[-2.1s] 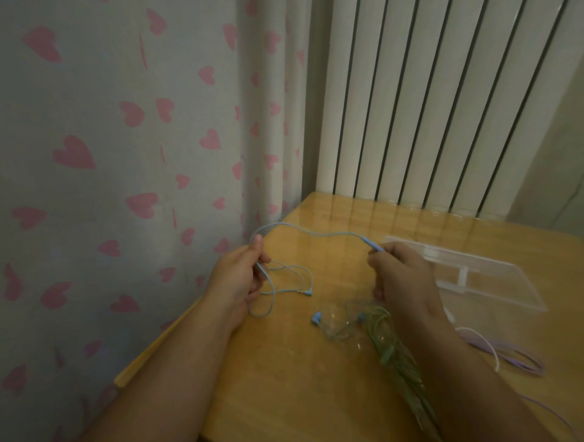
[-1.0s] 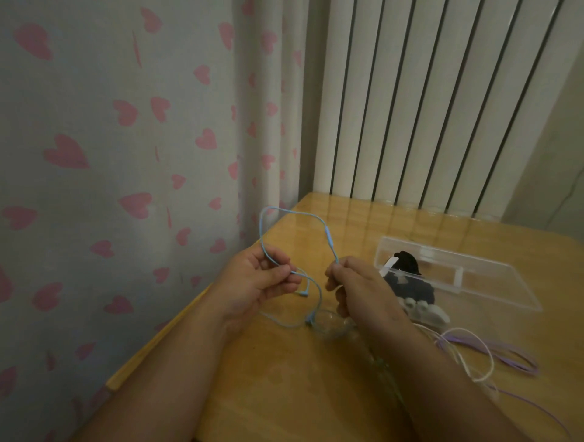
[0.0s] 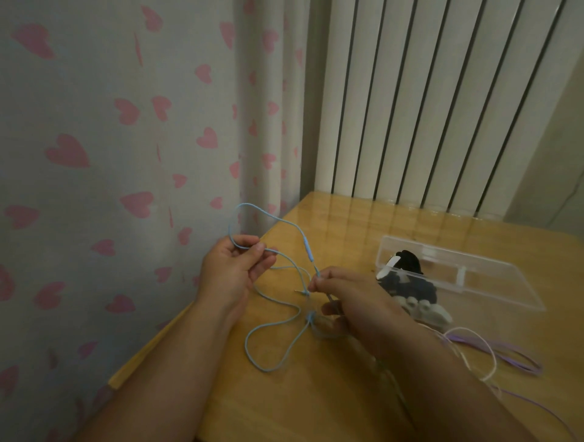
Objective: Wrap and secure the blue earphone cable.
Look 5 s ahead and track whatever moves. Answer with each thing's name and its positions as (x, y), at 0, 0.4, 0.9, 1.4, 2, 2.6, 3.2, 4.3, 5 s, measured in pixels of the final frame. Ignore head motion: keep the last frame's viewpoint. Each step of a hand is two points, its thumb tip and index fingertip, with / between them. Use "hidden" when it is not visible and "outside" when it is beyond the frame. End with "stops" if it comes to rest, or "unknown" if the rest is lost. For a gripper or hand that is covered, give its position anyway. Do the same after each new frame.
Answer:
blue earphones: (306, 246) (304, 250) (316, 245) (304, 259) (292, 248) (296, 266) (311, 266) (306, 261) (304, 261)
left hand: (262, 245)/(259, 241) (247, 243)/(246, 235) (238, 262)/(230, 241) (316, 281)/(315, 284) (258, 238)/(255, 252) (238, 244)/(233, 250) (305, 272)/(301, 266) (286, 255)/(282, 257) (287, 254)/(281, 254)
right hand: (313, 283)/(308, 290) (317, 284)/(307, 293) (331, 264)/(318, 282) (323, 268)/(316, 286) (330, 275)/(322, 280) (334, 263)/(328, 273) (326, 265)/(319, 270) (331, 260)/(325, 271) (333, 258)/(328, 268)

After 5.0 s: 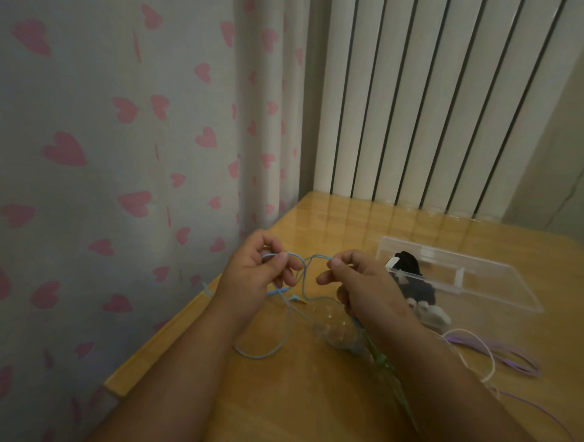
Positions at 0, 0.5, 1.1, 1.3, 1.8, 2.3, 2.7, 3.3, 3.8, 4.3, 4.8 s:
blue earphones: (303, 262) (299, 258) (303, 267) (297, 277) (308, 266) (316, 259) (310, 263) (309, 265) (316, 260) (314, 264) (317, 272)
left hand: (286, 255)/(280, 254) (289, 259)/(281, 256) (258, 252)/(257, 254) (239, 251)/(239, 257) (286, 289)/(294, 289) (315, 274)/(313, 281) (282, 260)/(276, 270) (283, 275)/(281, 260) (313, 274)/(310, 263) (294, 260)/(285, 270) (292, 286)/(286, 291)
right hand: (332, 258)/(327, 268) (320, 261)/(315, 279) (337, 259)/(335, 272) (342, 259)/(340, 272) (332, 260)/(327, 265) (329, 259)/(324, 264) (339, 255)/(336, 261) (335, 259)/(329, 267) (329, 262)/(322, 271) (328, 265)/(326, 272) (334, 262)/(328, 282)

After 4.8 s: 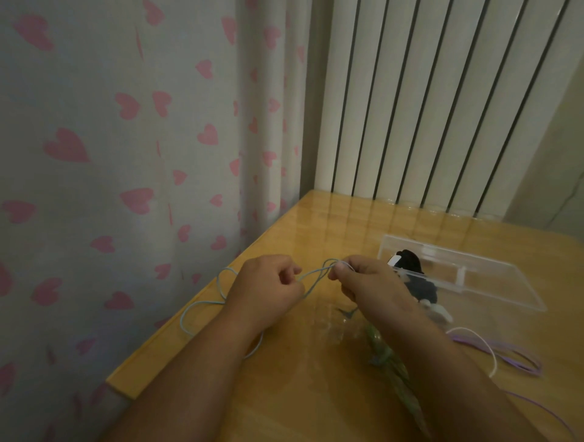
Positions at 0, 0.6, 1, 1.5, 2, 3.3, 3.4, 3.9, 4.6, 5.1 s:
blue earphones: (319, 270) (314, 250) (321, 256) (324, 249) (312, 229) (289, 273) (289, 272) (292, 255) (290, 272) (290, 267)
left hand: (294, 284)/(288, 288) (317, 280)/(301, 239) (305, 271)/(301, 273) (284, 270)/(282, 274) (295, 260)/(292, 254) (255, 240)/(257, 251) (255, 248)/(256, 254) (248, 250)/(241, 254) (229, 250)/(225, 257) (226, 248)/(221, 259)
right hand: (336, 260)/(329, 280) (337, 252)/(323, 269) (353, 242)/(334, 256) (385, 235)/(365, 238) (355, 249)/(340, 257) (314, 294)/(322, 306) (321, 300)/(325, 310) (321, 300)/(326, 310) (331, 300)/(335, 305) (340, 283)/(336, 297)

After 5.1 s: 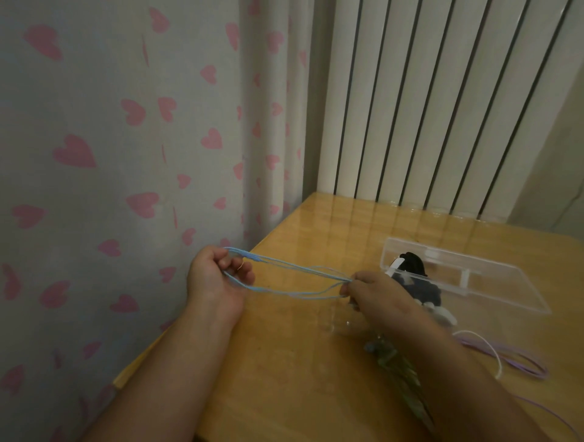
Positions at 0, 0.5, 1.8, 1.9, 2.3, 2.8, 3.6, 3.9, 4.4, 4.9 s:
blue earphones: (294, 270) (293, 273) (274, 262) (267, 271) (278, 283) (283, 283) (307, 309) (314, 312) (319, 310) (326, 270)
left hand: (230, 252)/(225, 262) (237, 235)/(246, 239) (207, 218)/(235, 218) (203, 221)/(225, 227) (209, 229)/(228, 227) (220, 223)/(231, 225) (288, 252)/(280, 274) (313, 269)/(298, 292) (318, 274)/(305, 298) (310, 274)/(320, 262)
right hand: (343, 286)/(339, 300) (341, 268)/(330, 289) (319, 272)/(321, 296) (308, 284)/(312, 308) (324, 288)/(317, 306) (322, 272)/(319, 303) (342, 273)/(335, 286) (326, 280)/(328, 263) (326, 277)/(322, 280) (352, 267)/(354, 267)

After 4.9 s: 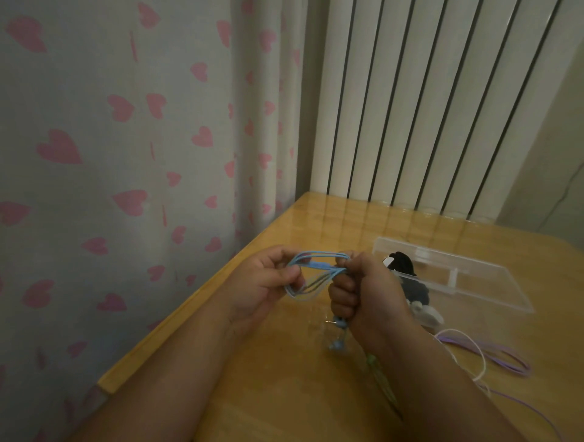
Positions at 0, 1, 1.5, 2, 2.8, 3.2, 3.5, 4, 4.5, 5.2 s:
blue earphones: (315, 269) (312, 274) (314, 273) (309, 276) (296, 277) (294, 268) (293, 266) (300, 268) (288, 267) (301, 283)
left hand: (299, 273)/(309, 261) (292, 264)/(298, 258) (290, 268)/(295, 264) (279, 262)/(291, 256) (274, 254)/(285, 243) (262, 246)/(269, 239) (258, 242)/(263, 236) (266, 252)/(277, 257) (258, 239)/(261, 254) (292, 241)/(301, 245)
right hand: (341, 266)/(343, 266) (342, 259)/(323, 262) (347, 261)/(328, 266) (330, 266)/(322, 287) (304, 292)/(298, 309) (308, 281)/(307, 303) (310, 277)/(315, 302) (323, 274)/(323, 297) (315, 266)/(313, 292) (307, 294)/(303, 319)

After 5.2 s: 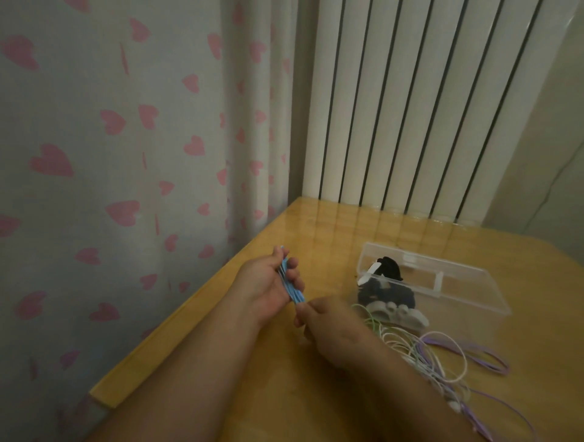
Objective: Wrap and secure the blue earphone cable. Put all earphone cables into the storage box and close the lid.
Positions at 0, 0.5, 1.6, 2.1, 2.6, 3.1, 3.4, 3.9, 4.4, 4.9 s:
blue earphones: (292, 289) (316, 306) (345, 331) (349, 329) (343, 339) (336, 339) (354, 351) (372, 352) (387, 327) (367, 327)
bunch of green, white and purple earphones: (418, 354) (418, 354) (451, 384) (450, 381) (415, 355) (410, 370) (411, 370) (411, 373) (403, 366) (392, 339)
left hand: (282, 248)/(291, 252) (317, 282)/(306, 290) (347, 314)/(335, 312) (346, 306)/(345, 306) (340, 304)/(341, 305) (327, 288)/(307, 324) (387, 290)/(343, 316) (381, 340)/(361, 336) (390, 346)/(390, 339) (354, 341)/(367, 332)
right hand: (297, 300)/(293, 325) (328, 337)/(329, 319) (366, 354)/(363, 347) (348, 369)/(363, 338) (407, 339)/(404, 345) (494, 350)/(503, 382) (450, 343)/(448, 354) (400, 356)/(404, 358) (349, 364)/(373, 350) (365, 359)/(389, 348)

